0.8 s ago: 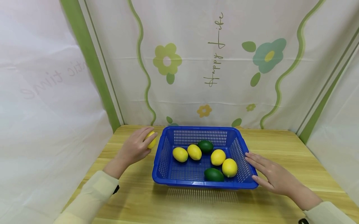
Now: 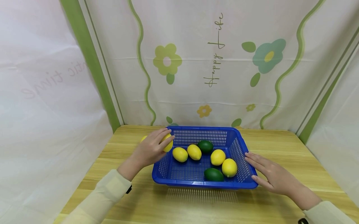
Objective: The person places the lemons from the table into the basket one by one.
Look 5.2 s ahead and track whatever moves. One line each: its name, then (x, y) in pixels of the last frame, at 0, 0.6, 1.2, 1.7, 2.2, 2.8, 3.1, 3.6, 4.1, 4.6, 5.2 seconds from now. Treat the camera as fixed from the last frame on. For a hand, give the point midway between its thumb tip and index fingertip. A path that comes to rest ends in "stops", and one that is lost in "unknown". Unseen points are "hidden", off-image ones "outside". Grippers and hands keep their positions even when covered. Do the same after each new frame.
yellow lemon: (167, 143) (179, 148) (189, 155) (195, 157) (195, 160) (194, 163) (192, 164) (192, 166) (192, 166) (198, 172) (198, 172)
left hand: (170, 144) (183, 150) (192, 155) (197, 159) (198, 162) (197, 165) (196, 166) (195, 168) (195, 168) (194, 165) (193, 165)

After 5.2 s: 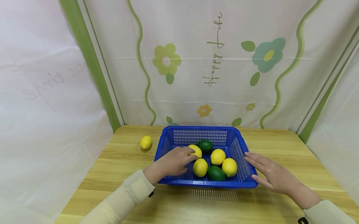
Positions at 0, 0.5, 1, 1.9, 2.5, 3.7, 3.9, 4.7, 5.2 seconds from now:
left hand: (193, 165) (187, 161) (171, 150) (150, 138) (150, 139) (150, 141) stops

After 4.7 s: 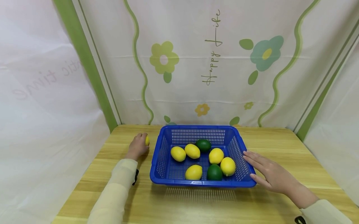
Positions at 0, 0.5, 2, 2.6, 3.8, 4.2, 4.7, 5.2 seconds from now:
yellow lemon: (144, 141) (144, 141) (139, 134) (138, 133) (142, 134) (144, 134) (150, 136) (157, 138)
left hand: (146, 141) (145, 141) (140, 134) (140, 134) (144, 135) (147, 136) (152, 138) (159, 140)

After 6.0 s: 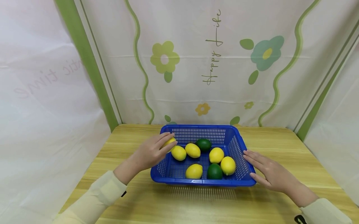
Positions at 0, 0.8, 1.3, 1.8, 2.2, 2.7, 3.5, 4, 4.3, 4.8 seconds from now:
yellow lemon: (169, 144) (176, 151) (178, 154) (178, 158) (178, 161) (178, 161) (178, 162) (178, 164) (177, 165) (173, 169)
left hand: (171, 147) (179, 154) (180, 157) (181, 161) (182, 164) stops

